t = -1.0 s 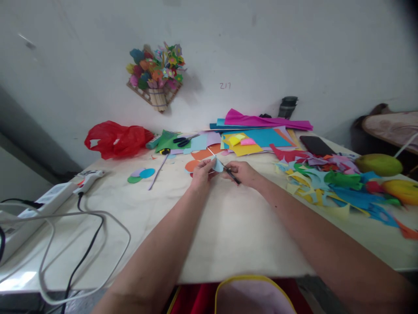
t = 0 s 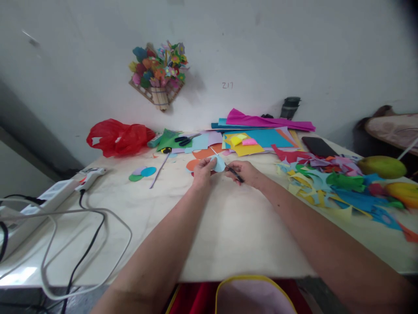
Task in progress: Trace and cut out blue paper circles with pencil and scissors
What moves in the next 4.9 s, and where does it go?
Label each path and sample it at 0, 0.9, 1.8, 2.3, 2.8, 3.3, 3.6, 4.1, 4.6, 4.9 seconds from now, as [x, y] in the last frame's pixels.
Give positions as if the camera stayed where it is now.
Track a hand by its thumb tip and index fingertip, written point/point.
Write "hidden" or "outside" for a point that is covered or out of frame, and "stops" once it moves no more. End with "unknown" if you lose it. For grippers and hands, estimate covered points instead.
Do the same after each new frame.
black-handled scissors: [227, 166] [226, 166] [228, 166] [236, 160] [236, 157] stops
light blue paper circle: [218, 163] [215, 163] [214, 164] [221, 168] [223, 170] [220, 167] [223, 172] stops
left hand: [218, 159]/[215, 162] [216, 158]/[212, 160] [214, 158]/[212, 161] [221, 162]/[219, 165] [226, 167]/[223, 168] [222, 164]/[220, 165] [228, 169]/[225, 170] [227, 167]/[225, 168] [228, 167]/[224, 168] [230, 169]/[225, 169]
right hand: [226, 175]/[226, 172] [225, 175]/[226, 172] [225, 173]/[227, 171] [229, 170]/[231, 161] [229, 166]/[230, 157] stops

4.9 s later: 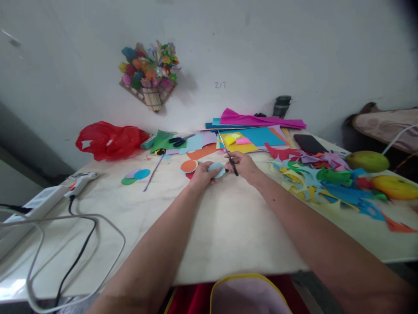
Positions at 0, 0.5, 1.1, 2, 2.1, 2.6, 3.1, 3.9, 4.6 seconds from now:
black-handled scissors: [229, 156] [230, 156] [231, 159] [226, 168] [226, 167] [224, 166] stops
light blue paper circle: [217, 170] [218, 168] [210, 161] [205, 160] stops
left hand: [223, 168]/[218, 169] [224, 171]/[220, 165] [214, 162]/[215, 162] [208, 160]/[209, 158] stops
right hand: [223, 167]/[224, 157] [224, 166]/[225, 157] [225, 165]/[227, 164] [225, 172]/[227, 175] [224, 172]/[225, 174] [220, 170]/[222, 173] stops

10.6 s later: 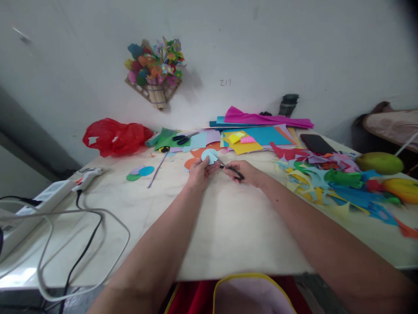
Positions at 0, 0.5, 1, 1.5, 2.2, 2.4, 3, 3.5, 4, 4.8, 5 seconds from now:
black-handled scissors: [226, 166] [226, 166] [226, 166] [226, 166] [226, 166] [226, 166] [228, 167] [245, 160] [248, 161] [250, 165] [250, 165]
light blue paper circle: [210, 156] [210, 156] [210, 156] [210, 156] [210, 156] [210, 156] [208, 156] [204, 155] [212, 158] [216, 162] [219, 168]
black pencil: hidden hidden hidden hidden hidden hidden [226, 168] [226, 168] [226, 168] [245, 146] [257, 139]
left hand: [210, 157]/[212, 158] [210, 157]/[212, 158] [210, 157]/[212, 158] [210, 157]/[212, 158] [211, 157]/[212, 158] [211, 157]/[212, 158] [208, 156]/[209, 157] [205, 156]/[205, 157] [210, 157]/[210, 162] [211, 158]/[210, 164] [213, 163]/[213, 167]
right hand: [223, 171]/[226, 173] [223, 171]/[226, 173] [223, 171]/[225, 173] [224, 171]/[226, 173] [223, 171]/[226, 173] [223, 172]/[226, 173] [224, 172]/[226, 173] [236, 162]/[238, 164] [249, 165]/[252, 164] [241, 159]/[243, 158] [243, 149]/[247, 150]

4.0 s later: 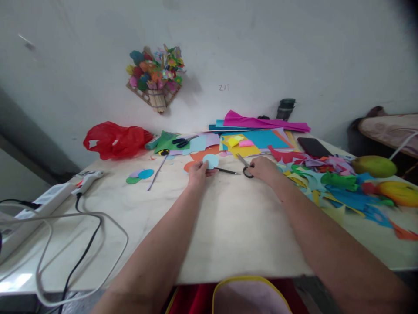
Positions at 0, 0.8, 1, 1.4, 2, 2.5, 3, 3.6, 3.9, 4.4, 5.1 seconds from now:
light blue paper circle: [211, 161] [215, 165] [218, 171] [219, 174] [217, 177] stops
black pencil: [227, 171] [243, 150] [255, 143] [249, 156] [237, 163] [231, 162] stops
left hand: [210, 160]/[209, 165] [210, 161]/[209, 167] [212, 166]/[212, 170] [213, 170]/[211, 170] [213, 178]/[215, 172] stops
right hand: [248, 168]/[251, 167] [240, 162]/[241, 161] [241, 152]/[245, 153] [230, 162]/[233, 161] [219, 172]/[221, 170] [218, 174]/[220, 175] stops

